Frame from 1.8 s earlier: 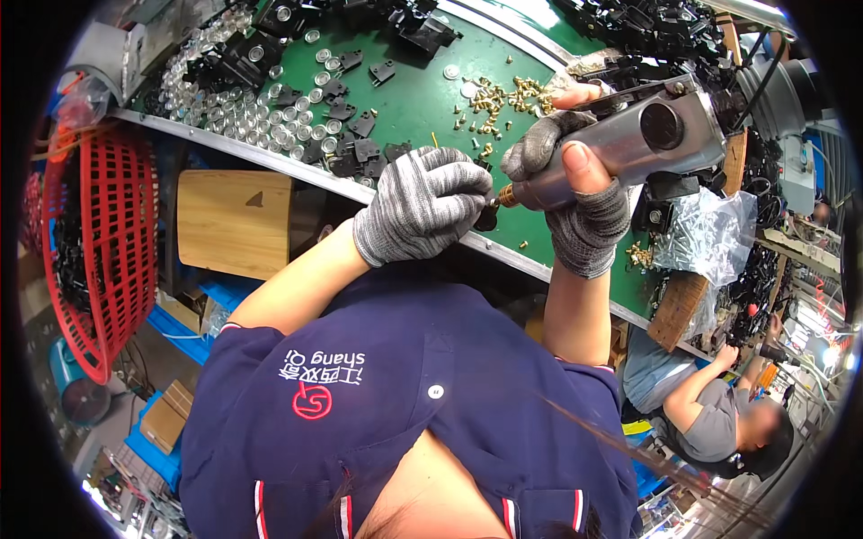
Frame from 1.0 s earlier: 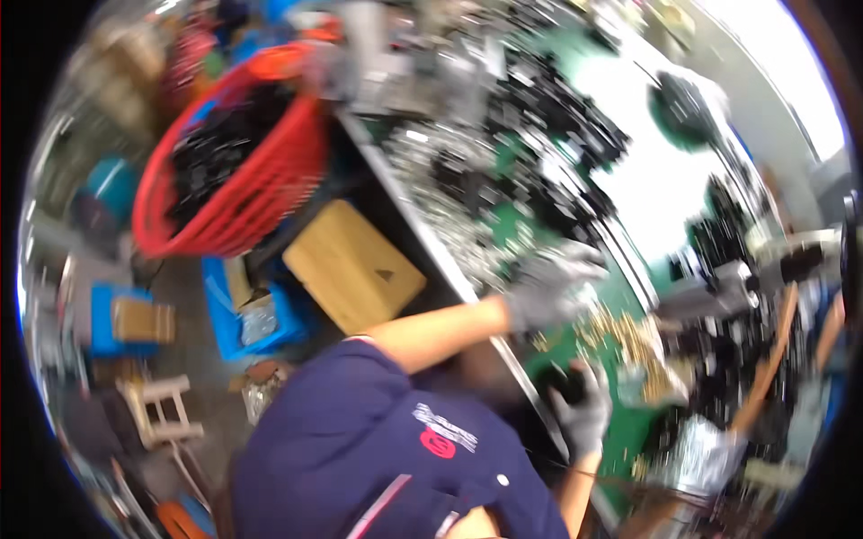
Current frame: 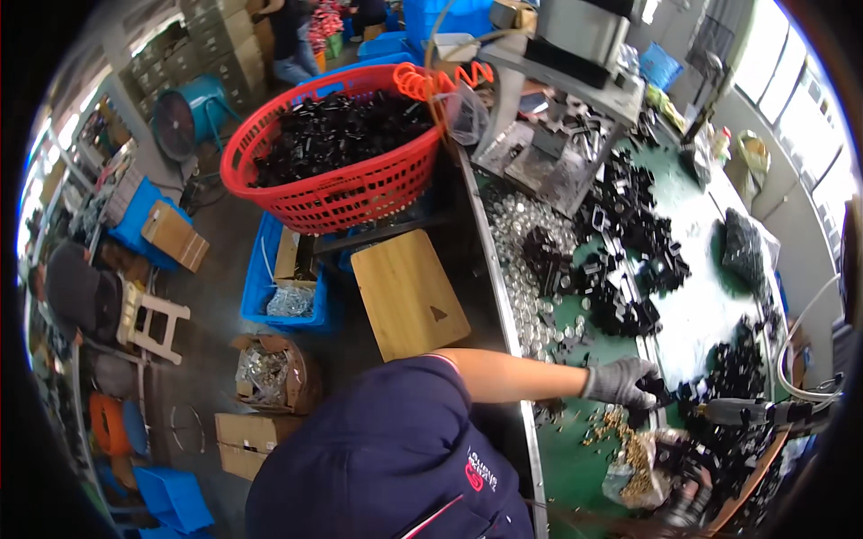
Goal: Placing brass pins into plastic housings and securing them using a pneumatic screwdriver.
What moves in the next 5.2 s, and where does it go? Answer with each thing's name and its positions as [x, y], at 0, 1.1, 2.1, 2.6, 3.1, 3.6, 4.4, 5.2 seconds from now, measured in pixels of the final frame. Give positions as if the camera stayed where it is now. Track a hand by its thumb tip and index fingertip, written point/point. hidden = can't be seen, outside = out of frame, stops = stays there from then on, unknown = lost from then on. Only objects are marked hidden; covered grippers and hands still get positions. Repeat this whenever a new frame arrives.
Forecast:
silver pneumatic screwdriver: [748, 412] [748, 412] [748, 412] [748, 412] hidden hidden [684, 498] [660, 505]
black plastic housing: [653, 389] [567, 465] [567, 465] [566, 481] [568, 478] [571, 476] [570, 481] [567, 483]
left hand: [641, 418]/[653, 392] [584, 348]/[601, 344] [593, 433]/[606, 424] [556, 476]/[574, 477] stops
right hand: [703, 490]/[707, 457] [615, 416]/[624, 415] [593, 479]/[595, 475] [552, 485]/[572, 484] [577, 479]/[571, 478] [575, 480]/[574, 476] [634, 470]/[671, 458] [613, 472]/[650, 466]

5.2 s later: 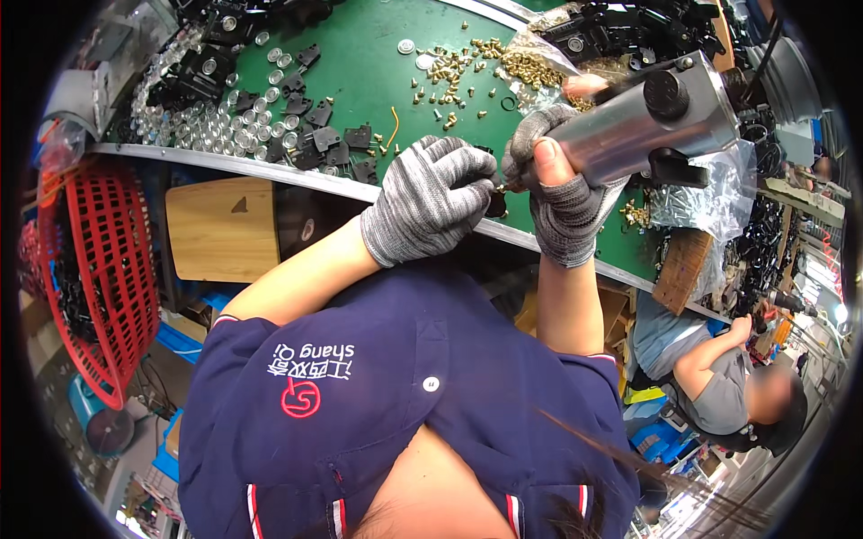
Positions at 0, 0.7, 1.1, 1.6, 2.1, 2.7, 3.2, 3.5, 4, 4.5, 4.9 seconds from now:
silver pneumatic screwdriver: [650, 121] outside stops
black plastic housing: [491, 201] [459, 184] [720, 16] hidden hidden hidden hidden hidden hidden hidden hidden
black plastic housing: hidden hidden hidden hidden hidden [472, 164] [471, 174] [489, 184] [530, 204] [494, 191] [499, 175]
small black plastic cover plate: hidden hidden hidden [455, 58] [499, 156] [534, 156] [531, 159] [539, 161] [534, 165] [527, 170] [509, 161]
left hand: [479, 200]/[487, 191] [384, 140]/[391, 102] [374, 144]/[392, 116] [443, 65]/[454, 35] outside [470, 198]/[478, 136] [445, 201]/[449, 170] [465, 183]/[486, 160] [503, 205]/[546, 179] [505, 186]/[520, 164] [494, 189]/[507, 164]
right hand: [521, 137]/[568, 81] [468, 199]/[478, 145] [698, 7]/outside [465, 76]/[467, 42] [493, 162]/[495, 143] [522, 156]/[532, 150] [528, 162]/[535, 154] [547, 162]/[541, 138] [553, 186]/[519, 120] [532, 185]/[539, 163] [524, 192]/[537, 165]

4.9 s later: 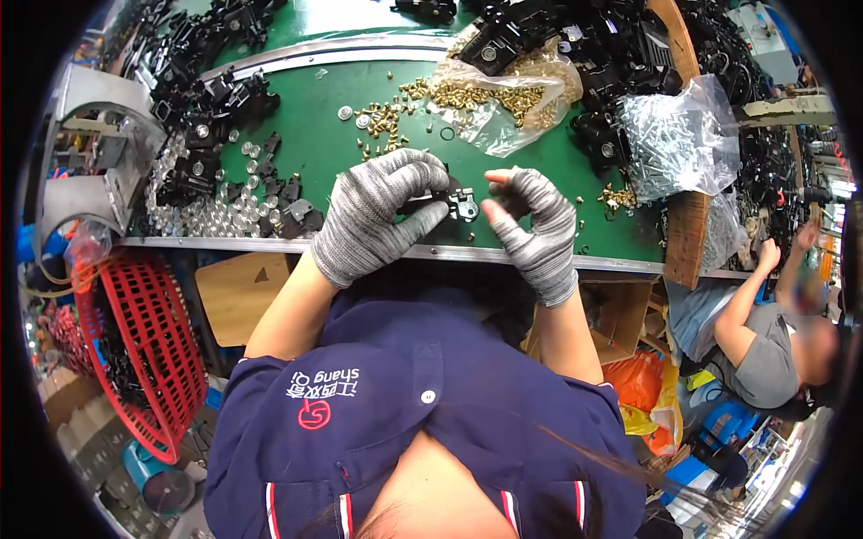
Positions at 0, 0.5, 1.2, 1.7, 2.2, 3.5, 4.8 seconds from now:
silver pneumatic screwdriver: outside outside outside hidden hidden [567, 57] outside
black plastic housing: [442, 203] [458, 207] [439, 198] [472, 190] [466, 192] [466, 191] [426, 192]
left hand: [443, 217]/[445, 192] [445, 212]/[455, 195] [436, 197]/[437, 188] [462, 191]/[461, 174] [458, 191]/[458, 179] [459, 188]/[459, 183] [391, 189]/[394, 171]
right hand: [475, 212]/[481, 182] [454, 220]/[466, 183] [429, 139]/[431, 133] [463, 170]/[464, 173] [470, 174]/[470, 177] [448, 110]/[472, 49] [427, 207]/[425, 163]

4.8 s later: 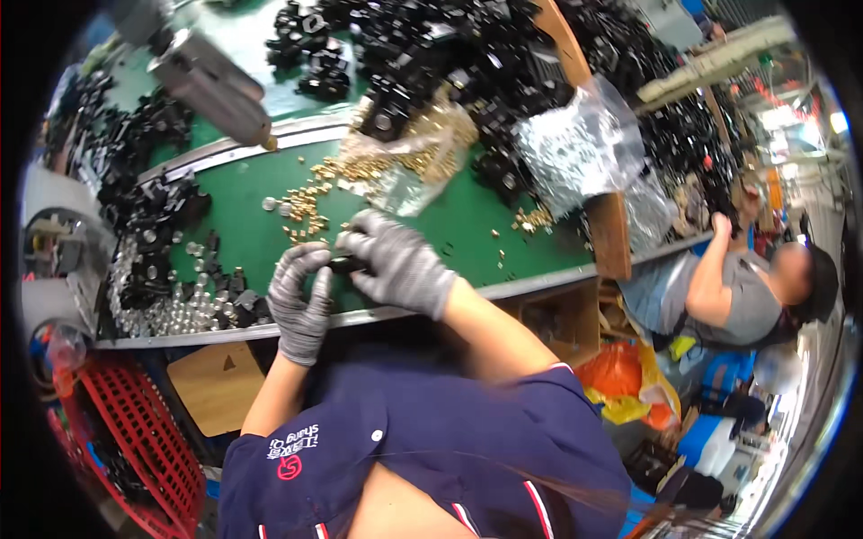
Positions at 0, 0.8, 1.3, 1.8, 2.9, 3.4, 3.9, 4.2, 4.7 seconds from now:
black plastic housing: hidden hidden hidden [340, 246] [340, 278] stops
small black plastic cover plate: hidden hidden hidden hidden hidden [223, 266] [269, 261] [299, 258] [352, 253]
left hand: [320, 269]/[318, 253] [229, 280]/[222, 261] [197, 194]/[193, 172] [321, 290]/[316, 246] [263, 311]/[262, 287] [248, 269]/[236, 243] [311, 262]/[299, 240] [295, 294]/[292, 271] [348, 265]/[343, 255]
right hand: [355, 278]/[344, 239] [480, 10]/outside [336, 240]/[331, 237] [331, 239]/[318, 220] [327, 208]/[333, 199] [361, 232]/[356, 228] [307, 266]/[298, 245] [312, 293]/[299, 271] [394, 269]/[397, 266]

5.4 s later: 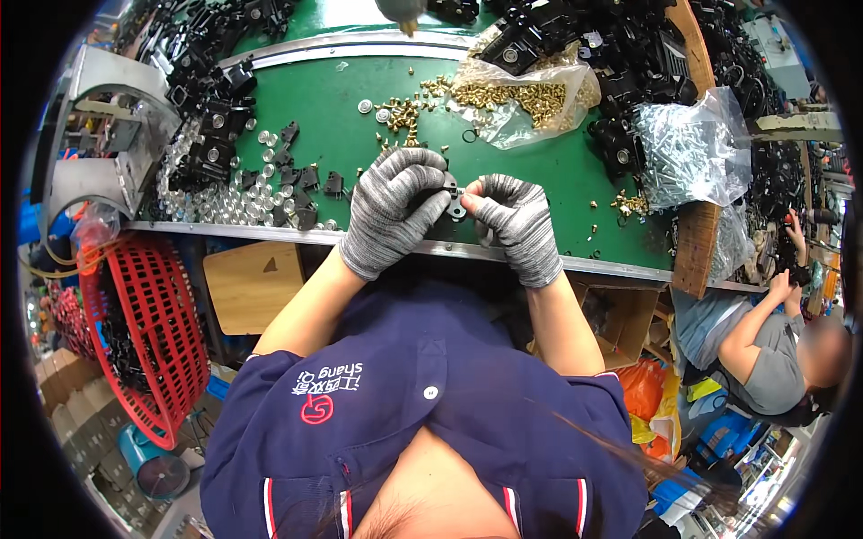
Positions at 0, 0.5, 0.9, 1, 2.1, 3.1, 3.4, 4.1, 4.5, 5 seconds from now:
silver pneumatic screwdriver: [402, 8] hidden hidden hidden hidden [587, 73] [571, 60] outside stops
black plastic housing: [442, 210] [443, 197] [447, 183] [445, 183] [438, 177] [437, 180] [440, 181] [442, 154] hidden hidden
small black plastic cover plate: [449, 185] [449, 192] [447, 170] [444, 167] hidden hidden hidden hidden hidden hidden
left hand: [441, 197]/[440, 181] [435, 207]/[442, 195] [433, 182]/[437, 168] [435, 181]/[438, 169] [448, 183]/[446, 174] [443, 183]/[443, 176] [445, 183]/[444, 177] [351, 153]/[350, 134] [233, 113]/[222, 87] [233, 118]/[231, 87]
right hand: [462, 197]/[465, 202] [466, 197]/[464, 197] [466, 162]/[457, 162] [458, 157]/[451, 161] outside [455, 102]/[475, 39] [446, 113]/[444, 53] [446, 165]/[453, 111] outside [490, 93]/[489, 67]

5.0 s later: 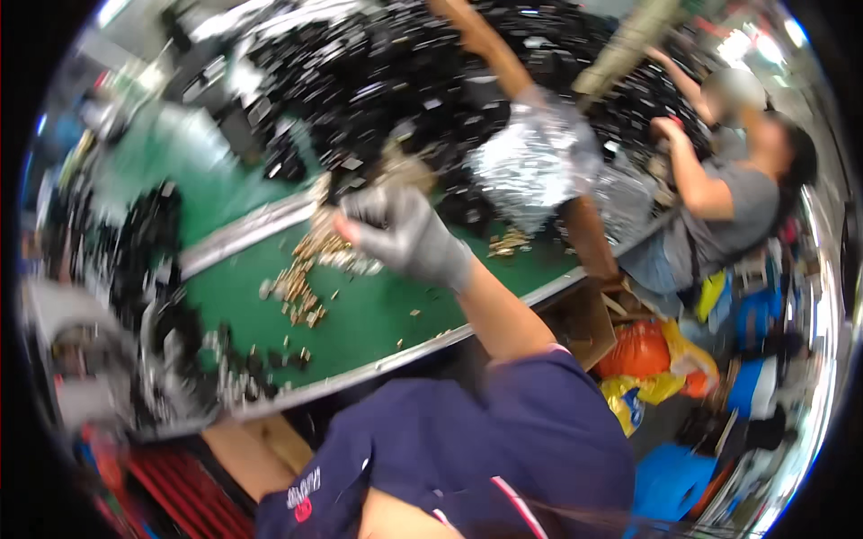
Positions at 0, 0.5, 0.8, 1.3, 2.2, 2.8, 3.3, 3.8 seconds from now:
black plastic housing: [178, 330] [363, 313] [370, 311] [349, 313] hidden hidden [353, 320] [361, 325]
small black plastic cover plate: hidden hidden hidden hidden [335, 307] [343, 308] [349, 309] [355, 315]
left hand: [180, 327]/[166, 299] [347, 333]/[342, 309] [287, 342]/[276, 313] [290, 345]/[287, 322] [345, 342]/[329, 325] [363, 327]/[356, 314] [349, 323]/[340, 312] [355, 328]/[349, 318]
right hand: [343, 239]/[337, 212] [367, 325]/[353, 275] [379, 323]/[374, 292] [369, 318]/[357, 293] [333, 308]/[326, 299] [331, 232]/[314, 219] [357, 264]/[348, 256] [363, 309]/[360, 311]

